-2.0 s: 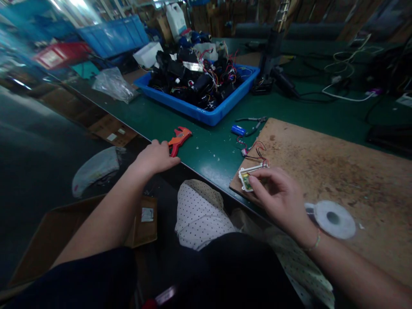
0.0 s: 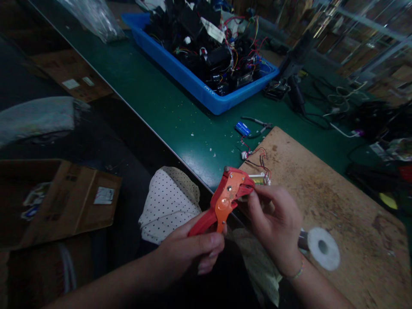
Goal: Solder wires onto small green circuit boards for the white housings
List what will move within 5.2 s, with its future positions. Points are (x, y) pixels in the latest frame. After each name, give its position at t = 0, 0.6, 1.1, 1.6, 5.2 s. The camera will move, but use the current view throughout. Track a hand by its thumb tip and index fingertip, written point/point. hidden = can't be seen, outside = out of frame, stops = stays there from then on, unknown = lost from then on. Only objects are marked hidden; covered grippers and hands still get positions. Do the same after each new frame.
red and orange wire stripper: (224, 201) (203, 186) (187, 126) (190, 129) (190, 129)
white housing with green circuit board: (256, 185) (252, 189) (262, 201) (270, 191) (294, 148)
left hand: (220, 236)/(224, 233) (203, 224)/(215, 207) (189, 149)/(178, 133) (257, 204)/(262, 175) unknown
right hand: (251, 195)/(251, 192) (259, 188)/(260, 192) (290, 226)/(309, 207) (252, 242)/(251, 245) (241, 199)/(242, 193)

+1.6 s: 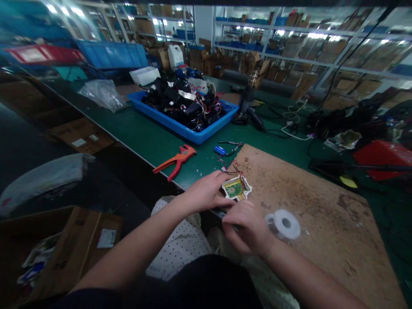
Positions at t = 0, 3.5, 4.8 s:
white housing with green circuit board: (236, 188) (258, 157) (258, 157)
right hand: (227, 226)/(223, 225) (219, 199)/(222, 197) (242, 189)/(242, 181)

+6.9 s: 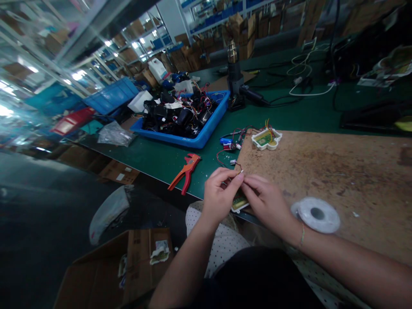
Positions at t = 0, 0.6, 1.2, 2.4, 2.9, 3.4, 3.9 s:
left hand: (242, 176)/(244, 178) (235, 172)/(237, 174) (196, 160)/(197, 170) (209, 170)/(198, 155) (247, 178)/(249, 172) (234, 168)/(236, 168) (233, 169)/(237, 169)

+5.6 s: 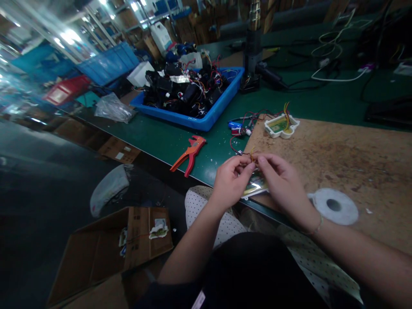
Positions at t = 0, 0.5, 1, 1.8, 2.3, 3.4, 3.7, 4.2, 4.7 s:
white housing with green circuit board: (254, 185) (249, 188) (247, 188) (252, 191) (251, 190) (251, 192) stops
left hand: (255, 165)/(255, 167) (247, 158)/(246, 157) (247, 157)/(246, 158) (248, 159)/(248, 163) (247, 170)/(251, 169) (242, 165)/(242, 170) (241, 170)/(240, 173) (230, 165)/(240, 169) (240, 174)/(240, 171)
right hand: (258, 158)/(253, 158) (249, 166)/(246, 162) (247, 168)/(243, 166) (250, 169)/(247, 167) (250, 173)/(246, 174) (248, 171)/(247, 172) (247, 174)/(244, 173) (248, 173)/(246, 174) (246, 176)/(243, 178)

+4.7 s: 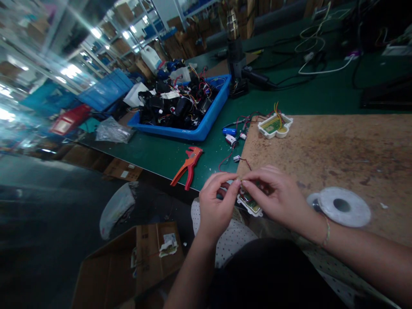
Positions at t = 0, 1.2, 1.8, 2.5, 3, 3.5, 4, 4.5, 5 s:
red and orange wire stripper: (190, 163) (190, 163) (190, 163) (189, 164) (194, 201) (211, 212) stops
white housing with green circuit board: (249, 202) (247, 202) (248, 201) (248, 201) (245, 201) (240, 202) stops
left hand: (238, 183)/(238, 179) (236, 187)/(236, 191) (238, 178)/(236, 185) (195, 175)/(182, 167) (195, 215)/(207, 203) (209, 232)/(229, 224) (208, 228)/(227, 226) (209, 229)/(227, 227) (209, 228)/(225, 230)
right hand: (244, 185)/(242, 186) (243, 191)/(240, 190) (243, 186)/(242, 188) (244, 185)/(241, 185) (244, 190)/(240, 187) (244, 193)/(237, 189) stops

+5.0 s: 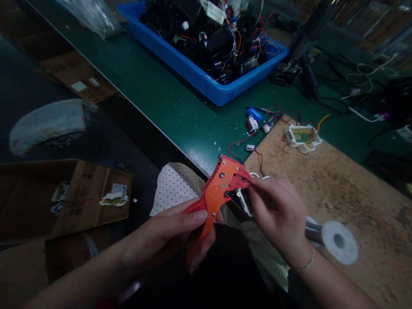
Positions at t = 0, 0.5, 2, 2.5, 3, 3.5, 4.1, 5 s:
red and orange wire stripper: (216, 194) (220, 190) (217, 194) (218, 200) (219, 195) (220, 196) (209, 178) (223, 176)
left hand: (203, 212)/(219, 220) (217, 213)/(226, 221) (207, 238)/(224, 203) (202, 239)/(229, 211) (204, 232)/(231, 212) (203, 228)/(230, 216) (212, 228)/(225, 188) (229, 222)/(232, 182)
right hand: (252, 191)/(250, 184) (253, 187)/(253, 186) (259, 187)/(259, 189) (257, 187)/(256, 186) (253, 186)/(254, 184) (253, 186)/(252, 185) stops

